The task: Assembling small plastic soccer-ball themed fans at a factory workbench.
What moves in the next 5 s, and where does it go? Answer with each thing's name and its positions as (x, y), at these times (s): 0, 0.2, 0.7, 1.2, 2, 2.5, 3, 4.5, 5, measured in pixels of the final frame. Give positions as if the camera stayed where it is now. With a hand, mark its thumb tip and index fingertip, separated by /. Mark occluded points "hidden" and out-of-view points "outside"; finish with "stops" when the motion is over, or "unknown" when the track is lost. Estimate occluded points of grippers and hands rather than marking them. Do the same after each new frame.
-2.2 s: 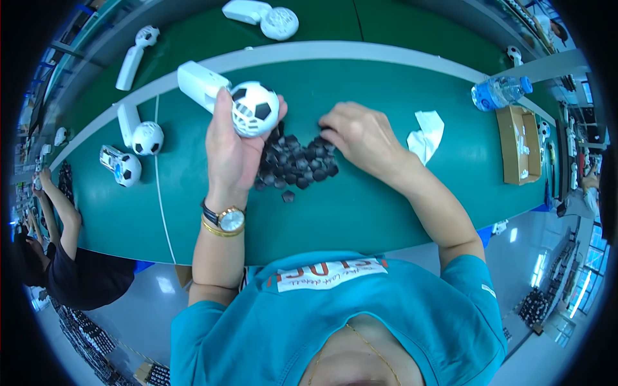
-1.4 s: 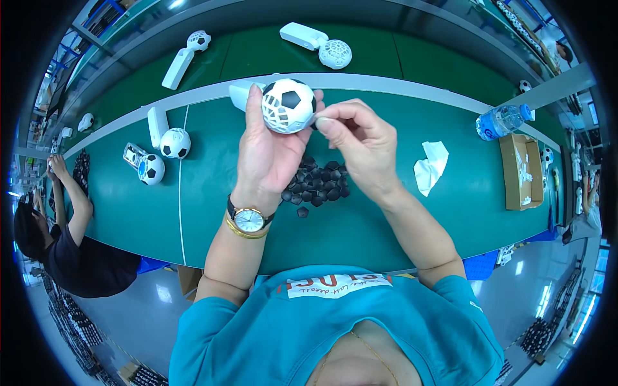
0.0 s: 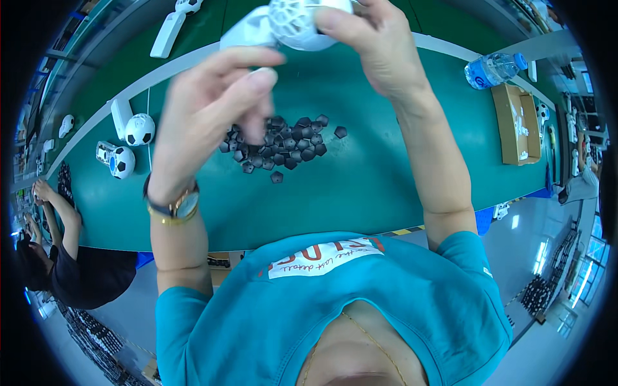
white soccer-ball fan: (288, 21) (290, 77) (245, 111) (250, 114) (285, 96) (290, 85) (288, 74) (279, 4) outside
white soccer-ball fan: outside outside outside outside outside outside outside outside (466, 19)
black plastic pentagon: hidden hidden (315, 124) (307, 110) (279, 55) (285, 46) hidden hidden hidden
left hand: (253, 63)/(269, 45) (275, 88)/(263, 12) (271, 103)/(243, 62) (265, 90)/(245, 65) (257, 62)/(258, 48) (265, 58)/(256, 42) (279, 50)/(254, 31) outside outside
right hand: (311, 21)/outside (321, 63)/(304, 29) (321, 129)/(320, 116) (314, 117)/(309, 110) (281, 50)/(278, 44) (288, 39)/(295, 43) (292, 29)/(295, 25) outside (453, 15)/(455, 9)

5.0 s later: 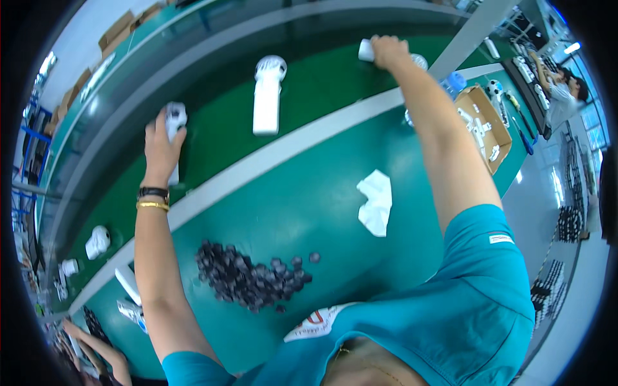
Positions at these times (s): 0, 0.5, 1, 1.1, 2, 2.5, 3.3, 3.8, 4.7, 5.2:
white soccer-ball fan: (175, 135) (188, 184) stops
white soccer-ball fan: (391, 55) (293, 195) (244, 326) (230, 312) (200, 317) (188, 318) (186, 315) (198, 309) (186, 313) (181, 320)
black plastic pentagon: hidden hidden hidden hidden (276, 262) (238, 281) (239, 277) (235, 274) (212, 272) (211, 268)
black plastic pentagon: hidden hidden hidden hidden hidden hidden hidden hidden (268, 268) (232, 287)
left hand: (181, 128)/(168, 109) outside/(334, 384) (298, 282)/(247, 243) (279, 284)/(235, 243) (196, 270)/(218, 246) (194, 271)/(210, 245) (192, 273)/(208, 249) (188, 267)/(203, 245) (181, 271)/(200, 250) (182, 270)/(198, 251)
right hand: (378, 51)/(378, 42) (297, 92)/(308, 44) (245, 255)/(236, 215) (261, 257)/(252, 231) (276, 265)/(279, 258) (239, 280)/(240, 271) (239, 277)/(245, 268) (245, 253)/(245, 242) (273, 267)/(274, 262) (232, 288)/(237, 279)

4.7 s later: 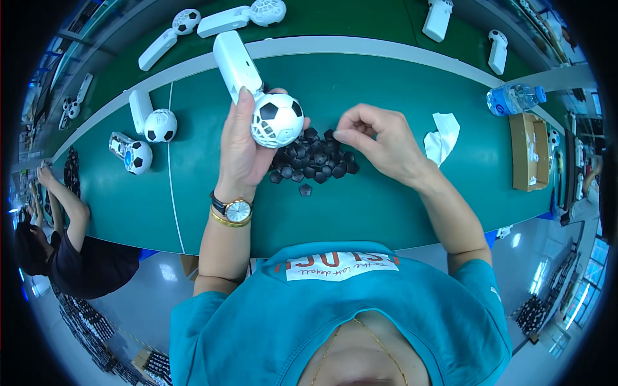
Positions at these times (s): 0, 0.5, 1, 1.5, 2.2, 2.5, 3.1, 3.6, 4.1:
white soccer-ball fan: (258, 94) (254, 95) (248, 92) (259, 94) (247, 97) (248, 96) (266, 65) (274, 62) (293, 65)
black plastic pentagon: (268, 110) (270, 105) (269, 102) (271, 107) (246, 92) (255, 94) (256, 50) (260, 46) hidden
black plastic pentagon: (331, 135) (291, 129) (291, 123) (293, 128) (273, 108) (282, 110) (287, 60) (293, 54) (294, 54)
black plastic pentagon: hidden hidden hidden hidden (343, 153) (347, 155) (305, 94) (305, 88) hidden
left hand: (235, 90)/(267, 83) (238, 88)/(264, 83) (239, 92)/(259, 79) (237, 93)/(263, 81) (227, 87)/(250, 77) (230, 86)/(254, 77) (235, 50)/(273, 40) (241, 49)/(281, 38) (249, 40)/(294, 29)
right hand: (338, 137)/(341, 132) (293, 128)/(302, 123) (289, 129)/(305, 119) (298, 121)/(301, 98) (349, 159)/(350, 147) (351, 155)/(354, 147) (306, 105)/(303, 81) (305, 96)/(323, 81) (297, 97)/(298, 24)

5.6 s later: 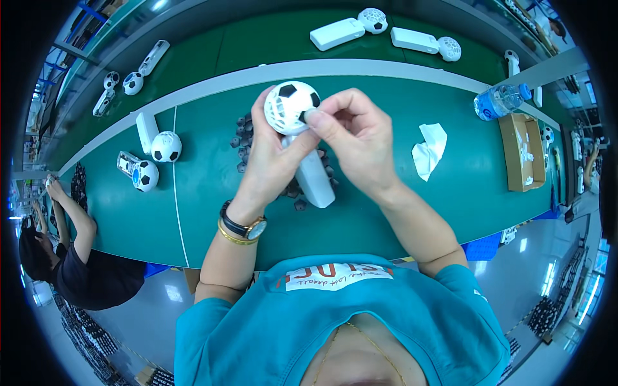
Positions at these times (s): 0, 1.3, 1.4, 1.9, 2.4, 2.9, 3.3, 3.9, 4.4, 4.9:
white soccer-ball fan: (299, 135) outside outside (375, 22) stops
white soccer-ball fan: (426, 43) (466, 62) (460, 54) (450, 12) (292, 93) (200, 114) (179, 146) (174, 149) (170, 152) (170, 152)
soccer-ball fan with open handle and blue label: (144, 69) (144, 69) (144, 69) (144, 69) (144, 69) (144, 69) (144, 69) (215, 33) (103, 125) (105, 146)
left hand: (316, 129)/(280, 92) outside (292, 5)/outside (311, 76)/(291, 30) (310, 148)/(278, 103) (202, 136)/(202, 119) (188, 165)/(167, 152) (230, 56)/(220, 33) (111, 143)/(101, 131) (126, 116)/(115, 103)
right hand: (312, 120)/(318, 117) (460, 68)/(459, 46) (460, 67)/(457, 46) (442, 12)/(455, 1) (301, 80)/(301, 64) (293, 122)/(293, 116) (256, 96)/(255, 93) (297, 120)/(293, 117) (295, 123)/(291, 122) (289, 121)/(286, 119)

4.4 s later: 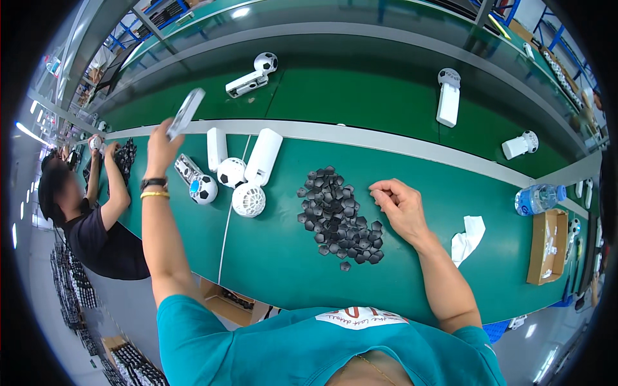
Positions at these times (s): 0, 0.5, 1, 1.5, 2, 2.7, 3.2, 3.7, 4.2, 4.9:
soccer-ball fan with open handle and blue label: (181, 118) (177, 138) (175, 161) stops
white soccer-ball fan with open handle: (252, 76) (252, 76) (296, 79) (385, 147) (334, 184) (273, 155) (290, 161) (310, 170) (322, 175) (322, 178)
black plastic pentagon: hidden hidden hidden hidden hidden hidden (379, 197) (384, 240) (354, 212) (345, 211)
left hand: (180, 137)/(173, 121) (203, 117)/(194, 100) (282, 97)/(282, 83) (328, 133)/(349, 110) (330, 182)/(351, 169) (270, 165)/(285, 150) (290, 171)/(304, 155) (312, 183)/(323, 162) (326, 190)/(335, 169) (332, 200)/(336, 175)
right hand: (376, 192)/(372, 189) (371, 188)/(368, 185) (380, 169)/(378, 153) (381, 160)/(398, 116) (344, 211)/(356, 180) (330, 193)/(335, 187) (383, 201)/(388, 197) (389, 242)/(386, 245) (358, 215)/(362, 211) (349, 212)/(356, 211)

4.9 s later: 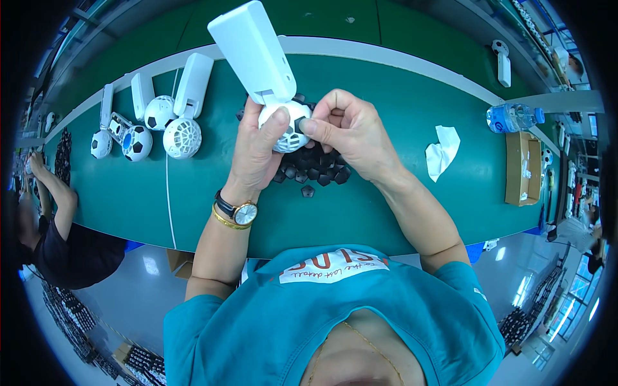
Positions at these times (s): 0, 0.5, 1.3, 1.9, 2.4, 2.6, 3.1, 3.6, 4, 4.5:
white soccer-ball fan with open handle: (266, 83) (245, 80) (244, 92) (250, 94) (247, 95) (245, 95) (249, 94) (243, 91) (252, 90) (277, 82)
black plastic pentagon: (300, 124) (272, 107) (262, 96) (276, 100) (274, 99) (274, 101) (279, 100) (262, 94) (263, 85) (285, 66)
black plastic pentagon: hidden (333, 108) (324, 100) (293, 124) (292, 123) (291, 123) (295, 122) (280, 118) (283, 107) (307, 86)
black plastic pentagon: hidden hidden hidden hidden hidden hidden hidden (337, 138) (328, 133) (306, 118)
left hand: (282, 111)/(284, 85) (252, 91)/(266, 74) (239, 90)/(273, 85) (248, 92)/(276, 87) (249, 95)/(273, 88) (247, 96)/(273, 90) (248, 93)/(273, 88) (237, 89)/(265, 84) (239, 81)/(282, 82) (256, 68)/(311, 71)
right hand: (306, 124)/(314, 123) (354, 96)/(354, 93) (327, 105)/(325, 100) (295, 124)/(302, 116) (293, 120)/(305, 111) (290, 124)/(305, 115) (303, 113)/(313, 106) (343, 135)/(347, 128) (331, 137)/(338, 132) (314, 123)/(325, 117)

